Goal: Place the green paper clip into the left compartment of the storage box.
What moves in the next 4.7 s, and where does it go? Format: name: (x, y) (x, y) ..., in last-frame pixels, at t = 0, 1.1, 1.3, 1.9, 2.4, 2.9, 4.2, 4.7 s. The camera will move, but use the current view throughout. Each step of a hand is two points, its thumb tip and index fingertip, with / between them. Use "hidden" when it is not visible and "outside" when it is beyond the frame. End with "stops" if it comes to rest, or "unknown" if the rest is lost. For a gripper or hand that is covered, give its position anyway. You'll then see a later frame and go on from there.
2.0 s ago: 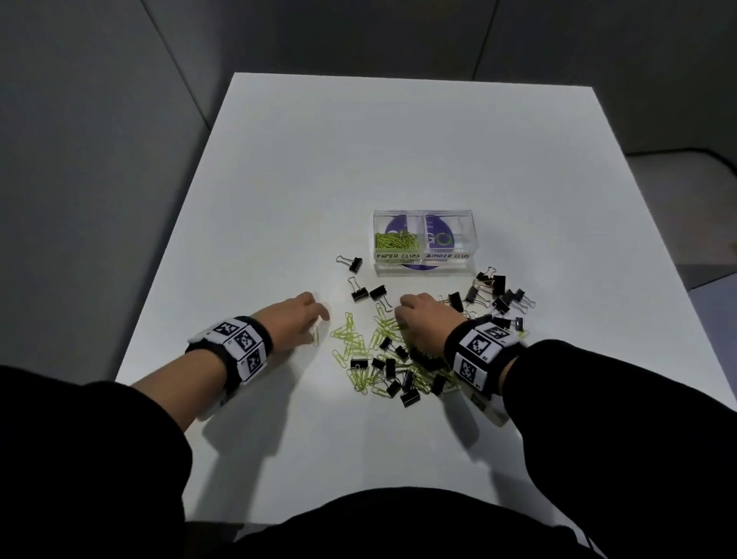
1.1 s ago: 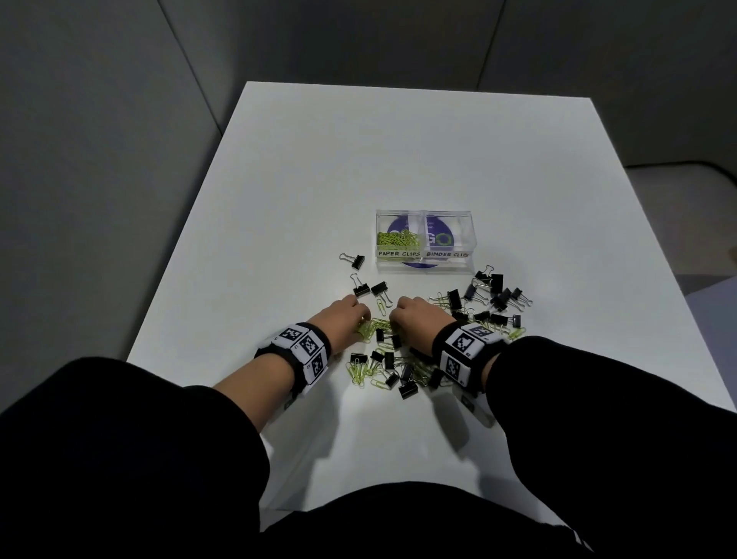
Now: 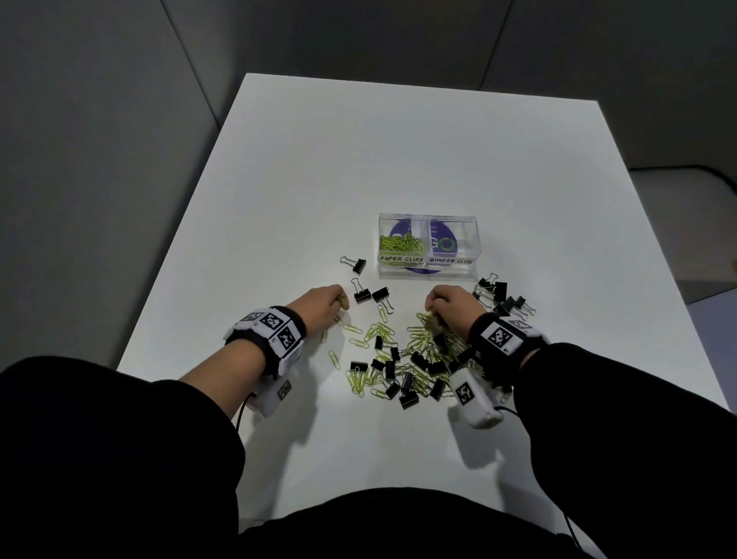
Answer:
bunch of green paper clips: (344, 307) (350, 338) (357, 336) (377, 325) (393, 316) (414, 329) (389, 216) hidden
left hand: (335, 299)/(343, 306) (354, 333)/(343, 332) (358, 335)/(349, 334) (386, 308)/(385, 320) (397, 315)/(396, 310) (418, 329)/(411, 319) (389, 212)/(390, 214) (400, 252)/(408, 254)
right hand: (438, 302)/(427, 312) (415, 338)/(424, 326) (417, 341)/(427, 332) (424, 355)/(425, 329) (424, 324)/(426, 312) (426, 332)/(431, 318) (412, 218)/(406, 218) (431, 299)/(419, 290)

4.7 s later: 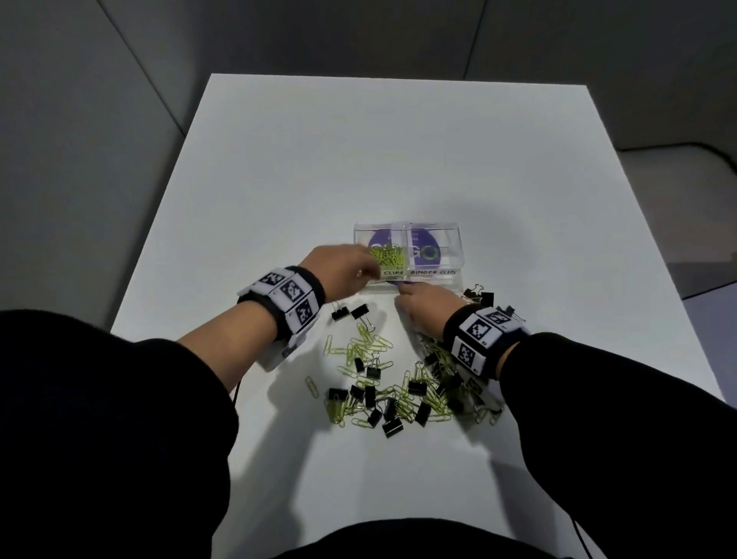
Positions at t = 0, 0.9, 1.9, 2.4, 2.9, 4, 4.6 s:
small black binder clip: hidden hidden (410, 311) (427, 294) stops
bunch of green paper clips: hidden hidden (339, 381) (339, 381) (339, 381) (346, 382) (334, 357)
left hand: (374, 269)/(384, 269) (356, 363)/(361, 341) (327, 311)/(327, 310) (370, 355)/(376, 325) (330, 367)/(359, 346) (350, 355)/(355, 348) (347, 338)/(352, 327)
right hand: (413, 314)/(400, 304) (394, 342)/(395, 338) (410, 306)/(421, 314) (396, 322)/(381, 315) (380, 376)/(374, 347) (385, 347)/(381, 338) (393, 329)/(391, 326)

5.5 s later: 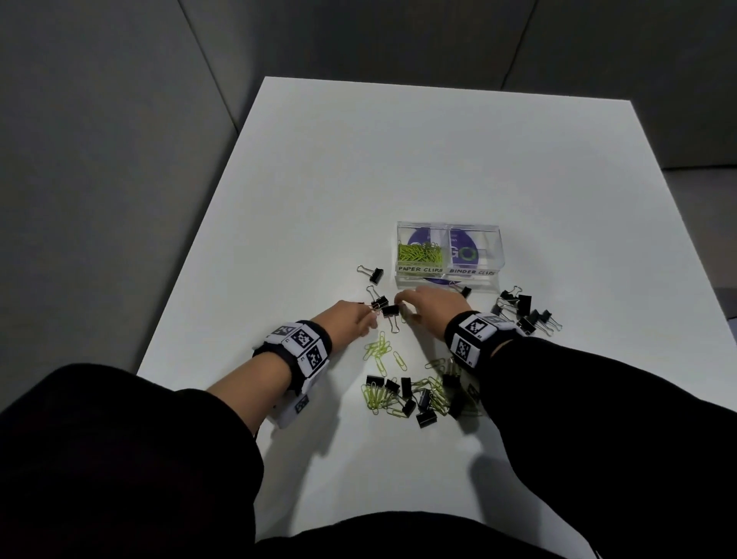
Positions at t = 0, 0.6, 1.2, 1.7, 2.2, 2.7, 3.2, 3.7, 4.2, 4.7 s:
black binder clip: (390, 311) (404, 317) (440, 297) stops
bunch of green paper clips: (391, 320) (386, 313) hidden hidden hidden hidden (378, 378) (390, 361) (394, 266) (402, 216)
green paper clip: hidden hidden hidden hidden (434, 363) (431, 363) (431, 356) (428, 352) (444, 278) (421, 241)
left hand: (374, 312)/(372, 326) (381, 317)/(379, 325) (397, 304)/(391, 294) (394, 308)/(391, 293) (384, 307)/(379, 304) (372, 323)/(373, 325) (386, 336)/(351, 347) (390, 343)/(376, 344) (397, 262)/(386, 263) (394, 225)/(385, 226)
right hand: (402, 307)/(394, 297) (408, 318)/(415, 312) (396, 314)/(405, 306) (411, 328)/(417, 331) (442, 329)/(440, 324) (435, 362)/(435, 349) (433, 358)/(440, 346) (435, 355)/(441, 349) (441, 279)/(446, 283) (420, 244)/(420, 230)

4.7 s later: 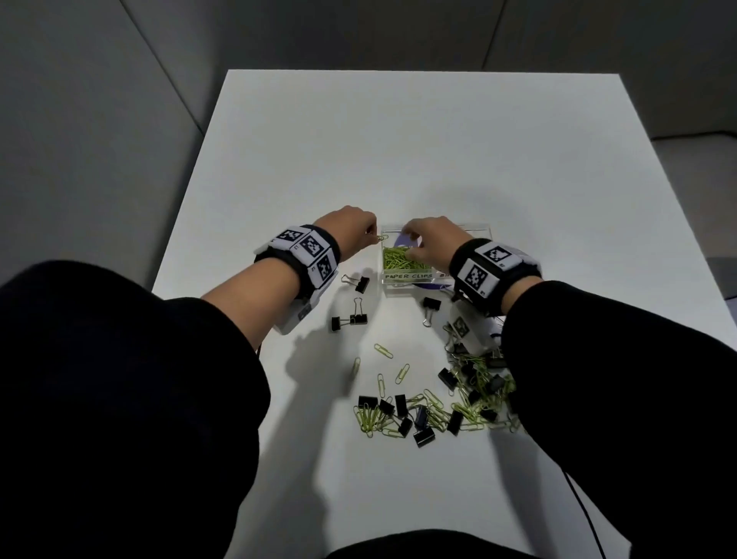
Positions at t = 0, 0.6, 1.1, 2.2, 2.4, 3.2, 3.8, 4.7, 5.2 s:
black binder clip: hidden hidden (384, 401) (379, 311) (373, 300) stops
bunch of black binder clips: hidden hidden (420, 424) (440, 310) (420, 303) hidden hidden hidden hidden
left hand: (377, 232)/(368, 232) (418, 273)/(424, 266) (373, 427)/(390, 389) (379, 309)/(384, 301) (374, 300)/(378, 286) (382, 359)/(395, 338) (390, 366)/(389, 357) (373, 353)/(384, 351) (371, 387)/(367, 373)
right hand: (407, 251)/(406, 233) (436, 330)/(435, 324) (411, 449)/(399, 389) (437, 323)/(425, 306) (416, 311)/(407, 297) (412, 387)/(407, 360) (414, 375)/(405, 357) (447, 330)/(469, 347) (426, 445)/(424, 424)

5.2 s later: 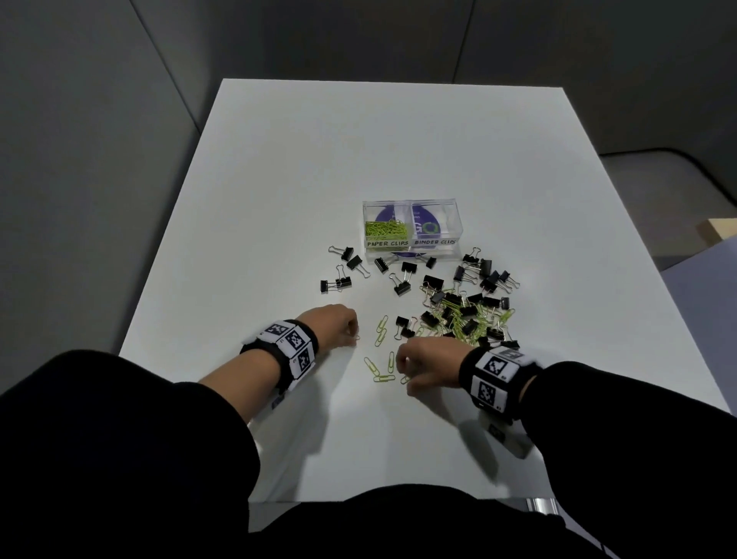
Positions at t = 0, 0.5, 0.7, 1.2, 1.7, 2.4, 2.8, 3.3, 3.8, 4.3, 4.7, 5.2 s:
bunch of green paper clips: (381, 330) (381, 330) (381, 330) (381, 330) (381, 330) (381, 330) (381, 330) (376, 316) (374, 317) (377, 331) (378, 343) (381, 359)
left hand: (356, 338)/(352, 330) (354, 331)/(356, 330) (347, 336)/(360, 335) (368, 357)/(361, 356) (371, 347)/(371, 342) (368, 340)/(361, 338) (349, 319)/(359, 321) (379, 315)/(374, 305) (374, 313)/(370, 313) (370, 317)/(373, 319) (388, 342)/(368, 352) (380, 356)/(372, 358)
right hand: (406, 383)/(403, 368) (400, 364)/(401, 349) (402, 358)/(402, 349) (413, 352)/(418, 344) (426, 365)/(426, 346) (408, 341)/(408, 323) (407, 297)/(410, 286) (396, 313)/(391, 292) (404, 310)/(409, 305) (417, 311)/(421, 311) (420, 322)/(428, 336) (413, 343)/(417, 340)

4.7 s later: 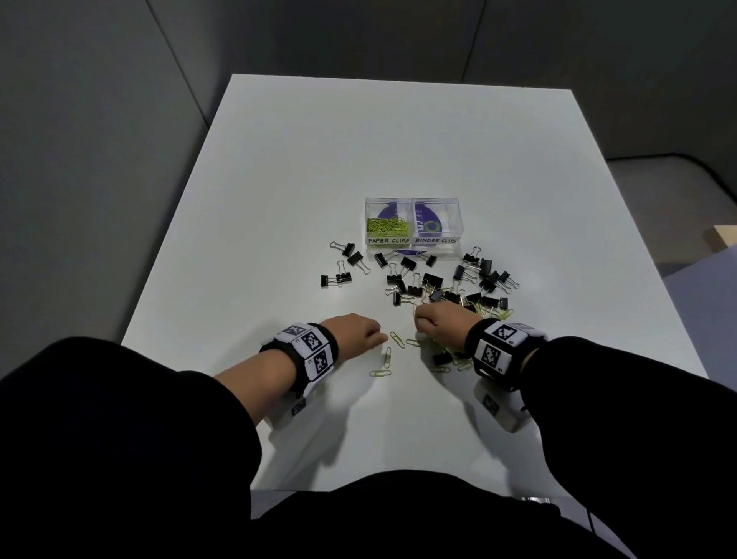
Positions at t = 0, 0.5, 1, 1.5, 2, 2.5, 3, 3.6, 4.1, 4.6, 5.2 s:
bunch of green paper clips: (377, 337) (378, 353) (357, 217) hidden hidden hidden hidden hidden hidden hidden hidden
left hand: (386, 336)/(366, 346) (378, 350)/(370, 352) (354, 212)/(354, 215) (417, 241)/(421, 236) (428, 327)/(427, 315) (374, 282)/(383, 269) (403, 306)/(415, 285) (387, 279)/(391, 266) (409, 295)/(421, 276) (394, 271)/(391, 265) (409, 303)/(408, 296)
right hand: (418, 318)/(426, 333) (411, 339)/(416, 336) (396, 206)/(397, 208) (442, 254)/(440, 254) (445, 307)/(443, 294) (448, 303)/(444, 295) (436, 305)/(435, 299) (419, 298)/(415, 298) (434, 296)/(417, 267) (438, 281)/(439, 260) (422, 313)/(419, 294)

